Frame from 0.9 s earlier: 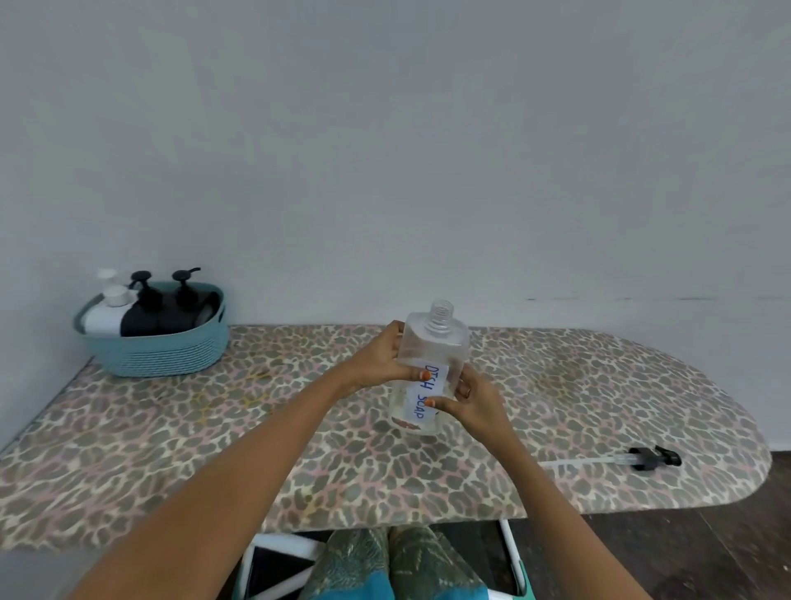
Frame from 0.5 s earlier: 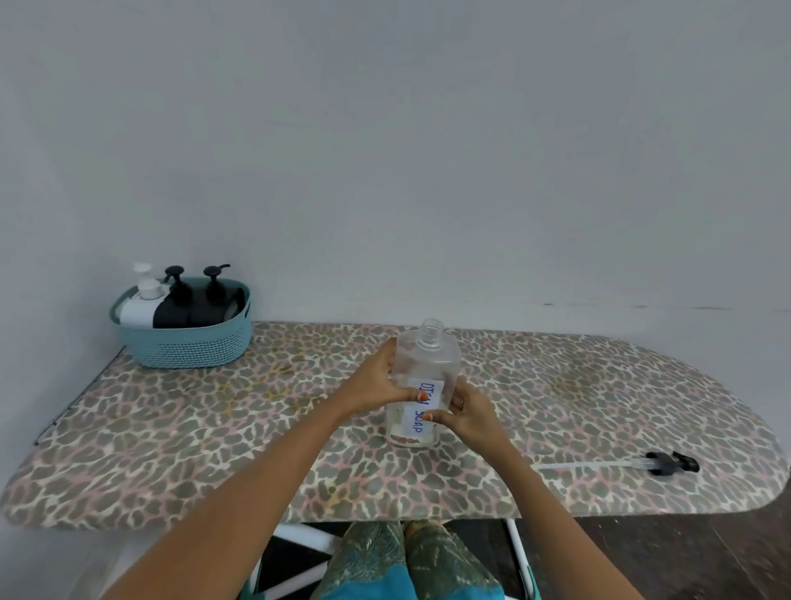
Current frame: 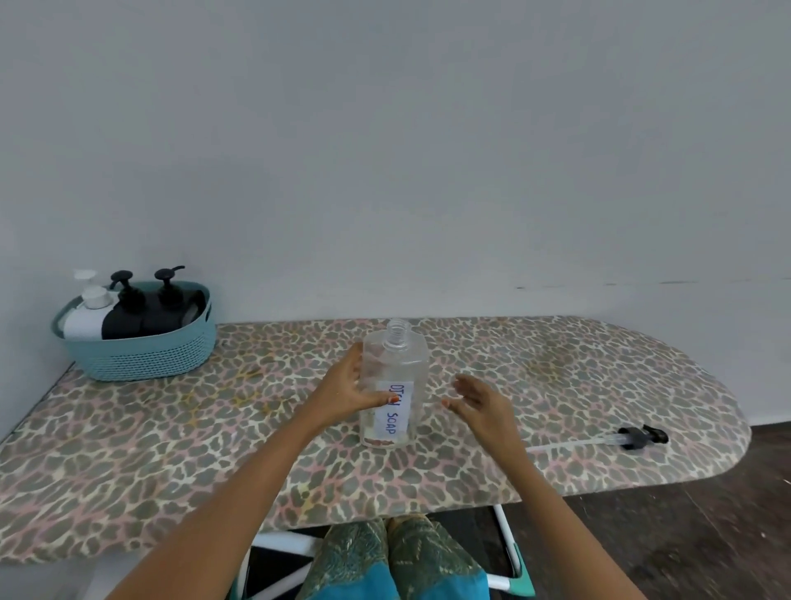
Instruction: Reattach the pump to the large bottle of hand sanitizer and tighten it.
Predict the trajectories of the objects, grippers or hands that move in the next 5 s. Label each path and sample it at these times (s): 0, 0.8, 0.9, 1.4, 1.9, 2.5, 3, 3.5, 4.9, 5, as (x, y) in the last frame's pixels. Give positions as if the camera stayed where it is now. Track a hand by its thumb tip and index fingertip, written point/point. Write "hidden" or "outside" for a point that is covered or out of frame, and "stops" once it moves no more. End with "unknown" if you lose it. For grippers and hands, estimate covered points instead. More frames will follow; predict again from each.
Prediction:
black pump with clear dip tube: (630, 438) (634, 437) (635, 437) (626, 316) (536, 161) (389, 296) (384, 317) stops
right hand: (442, 401)/(455, 374) (622, 416)/(635, 440) (623, 418)/(637, 441) (618, 299)/(622, 315) (531, 155)/(546, 172) (386, 310)/(399, 287) (381, 334)/(401, 315) (391, 346)/(386, 309) (394, 344)/(385, 317) (387, 345)/(386, 321)

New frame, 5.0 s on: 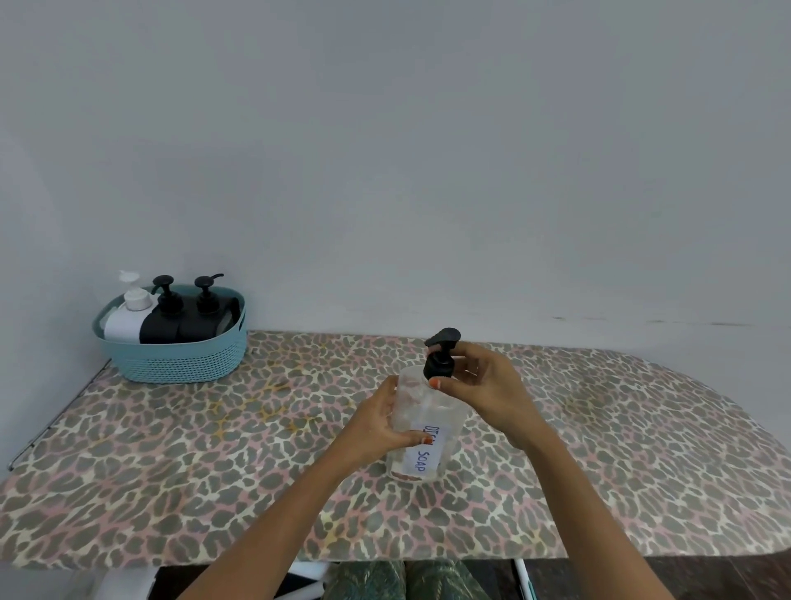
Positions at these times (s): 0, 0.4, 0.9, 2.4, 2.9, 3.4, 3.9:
clear plastic bottle labeled DISH SOAP: (428, 423) (427, 425) (426, 426) (428, 422) (472, 397) (547, 334) (541, 325)
black pump with clear dip tube: (439, 364) (441, 366) (441, 365) (441, 362) (488, 338) (559, 290) (551, 288)
left hand: (430, 435)/(417, 380) (433, 433)/(418, 379) (433, 433)/(418, 380) (435, 431)/(417, 376) (481, 408)/(463, 352) (554, 339)/(531, 303) (541, 330)/(522, 303)
right hand: (428, 381)/(428, 354) (415, 373)/(432, 337) (411, 367)/(434, 342) (440, 460)/(456, 412) (466, 424)/(478, 394) (544, 355)/(552, 335) (542, 347)/(546, 329)

